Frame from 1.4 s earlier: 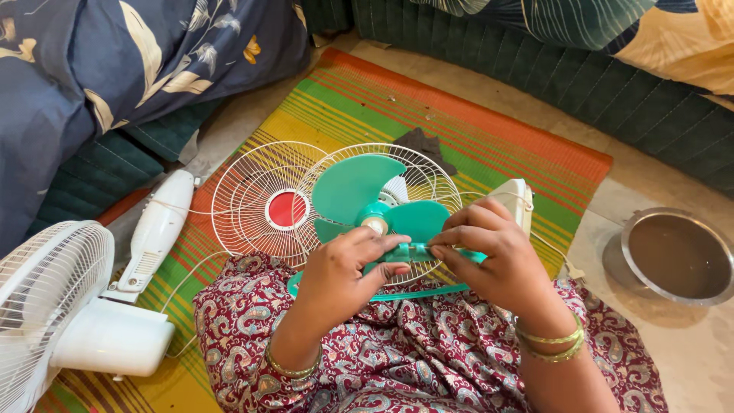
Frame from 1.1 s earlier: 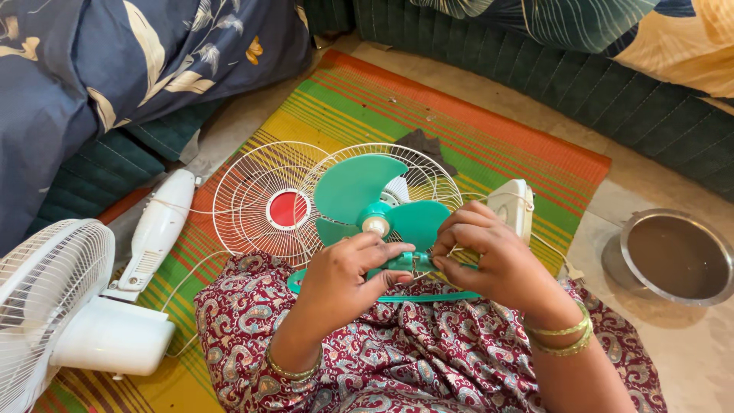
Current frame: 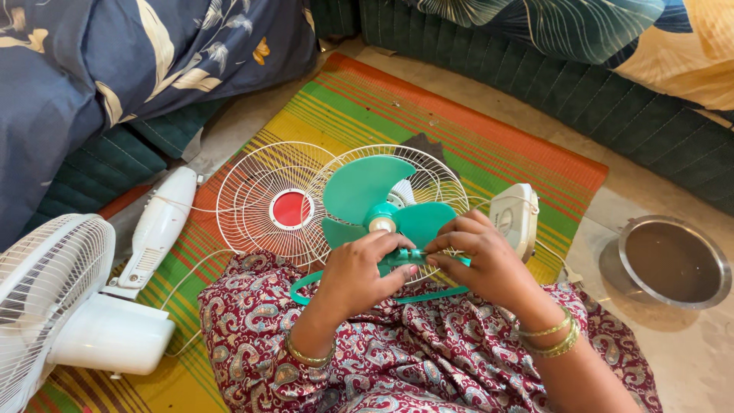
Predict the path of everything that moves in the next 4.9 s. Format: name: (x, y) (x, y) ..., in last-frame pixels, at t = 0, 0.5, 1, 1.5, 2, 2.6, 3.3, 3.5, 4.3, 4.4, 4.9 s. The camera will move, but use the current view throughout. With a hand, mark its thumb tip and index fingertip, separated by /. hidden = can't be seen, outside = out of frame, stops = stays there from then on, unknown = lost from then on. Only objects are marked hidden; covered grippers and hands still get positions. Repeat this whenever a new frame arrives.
teal plastic fan guard ring: (396, 275) (392, 278) (387, 273) (383, 271) (382, 273) (381, 274) (381, 271) (378, 269) (378, 268) (377, 268) (376, 274)
left hand: (415, 270)/(410, 248) (411, 279)/(403, 259) (399, 280)/(395, 257) (397, 280)/(388, 255) (397, 280)/(389, 256) (396, 283)/(388, 258) (390, 280)/(382, 254) (388, 276)/(380, 250) (388, 276)/(382, 252) (389, 278)/(381, 253) (390, 287)/(384, 259)
right hand: (432, 265)/(431, 252) (426, 271)/(430, 263) (420, 269)/(415, 260) (413, 272)/(414, 258) (408, 270)/(408, 261) (412, 277)/(408, 269) (418, 278)/(417, 271) (413, 274)/(409, 267) (415, 283)/(408, 272) (407, 266)/(404, 259) (404, 279)/(405, 271)

